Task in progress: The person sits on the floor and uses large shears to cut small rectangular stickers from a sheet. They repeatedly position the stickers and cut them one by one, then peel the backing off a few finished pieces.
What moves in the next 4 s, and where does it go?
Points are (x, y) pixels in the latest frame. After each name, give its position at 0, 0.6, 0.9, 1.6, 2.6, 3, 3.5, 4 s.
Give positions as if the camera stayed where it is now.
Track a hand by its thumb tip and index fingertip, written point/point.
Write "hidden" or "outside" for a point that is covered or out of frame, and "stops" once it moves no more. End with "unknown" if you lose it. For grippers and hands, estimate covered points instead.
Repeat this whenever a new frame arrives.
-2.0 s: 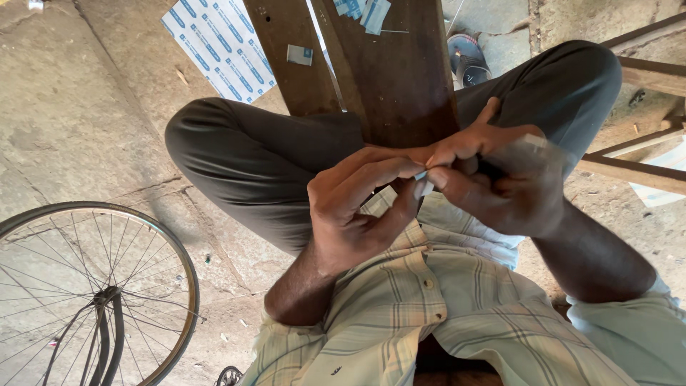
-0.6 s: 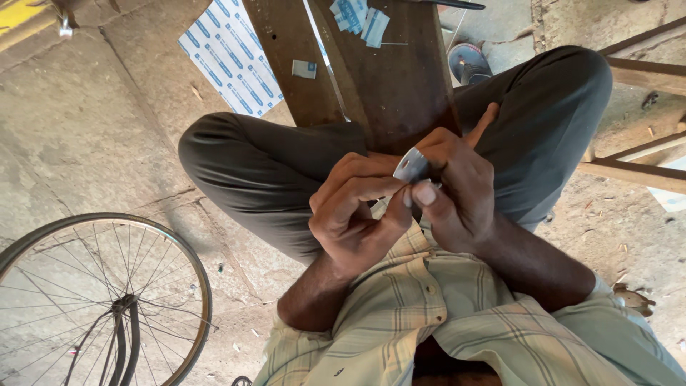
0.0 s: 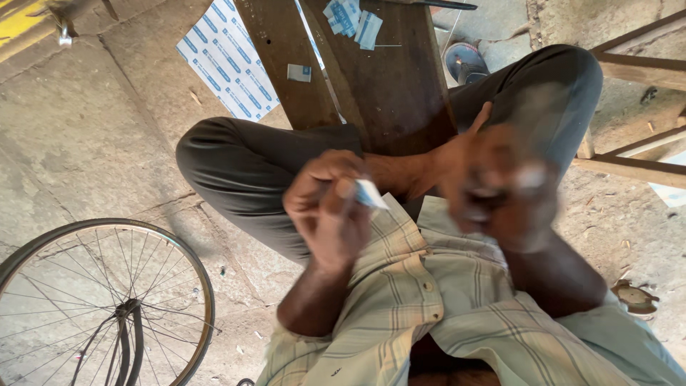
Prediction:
small steel ruler: (520, 180) (433, 168) (461, 153) (405, 169) (428, 170) (424, 162) (423, 154) (417, 170)
small blue and white sticker: (370, 194) (400, 194) (394, 163) (400, 172) (397, 174) (370, 148) (382, 166) (394, 158)
left hand: (366, 184)/(370, 179) (398, 185)/(395, 147) (404, 187)/(400, 163) (400, 181)/(396, 186) (390, 185)/(398, 189) (380, 156)/(387, 148) (390, 175)/(392, 162) (396, 182)/(399, 167)
right hand: (501, 173)/(479, 177) (419, 197)/(416, 175) (418, 181)/(420, 173) (417, 195)/(408, 140) (428, 187)/(427, 141) (433, 171)/(421, 130) (431, 177)/(417, 133) (424, 199)/(414, 148)

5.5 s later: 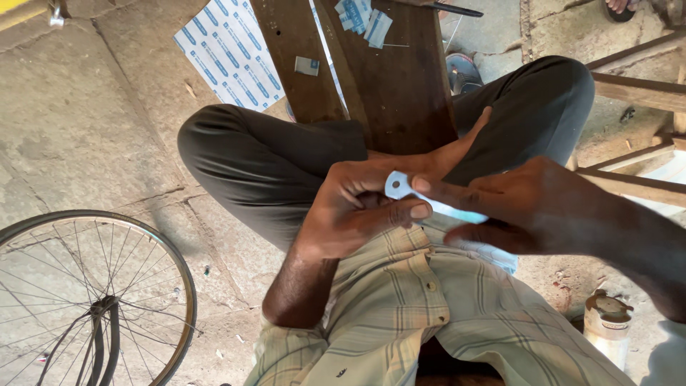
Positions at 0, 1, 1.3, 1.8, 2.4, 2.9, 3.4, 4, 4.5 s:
small steel ruler: (445, 205) (510, 161) (505, 176) (495, 175) (439, 176) (434, 175) (499, 148) (474, 165) (427, 146)
small blue and white sticker: hidden (430, 188) (433, 196) (432, 199) (438, 195) (434, 213) (413, 180) (413, 171) (405, 162)
left hand: (419, 207)/(426, 190) (437, 188)/(431, 171) (436, 192)/(429, 180) (432, 199)/(426, 190) (435, 196)/(424, 190) (421, 205)/(421, 196) (402, 179)/(408, 163) (424, 204)/(418, 174) (411, 178)/(410, 178)
right hand: (463, 243)/(422, 178) (447, 186)/(451, 170) (447, 194)/(449, 182) (447, 200)/(448, 181) (460, 194)/(433, 180) (464, 192)/(441, 199) (480, 186)/(459, 164) (434, 189)/(433, 179) (442, 176)/(423, 129)

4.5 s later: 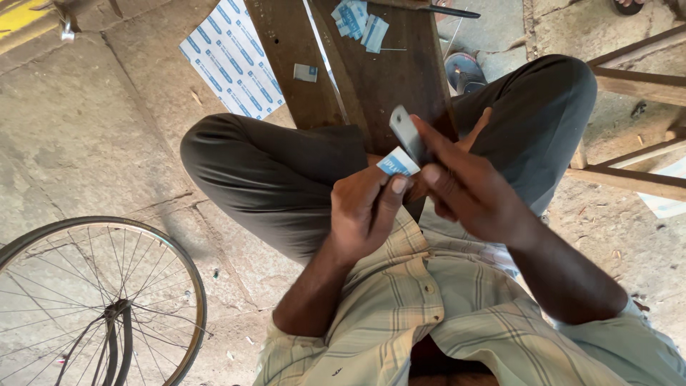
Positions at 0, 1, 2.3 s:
small steel ruler: (418, 147) (406, 150) (403, 94)
small blue and white sticker: (398, 164) (395, 158) (391, 116)
left hand: (403, 180)/(403, 180) (395, 180)/(399, 176) (369, 66)/(359, 66)
right hand: (433, 176)/(414, 131) (429, 172)/(420, 133) (414, 107)/(411, 82)

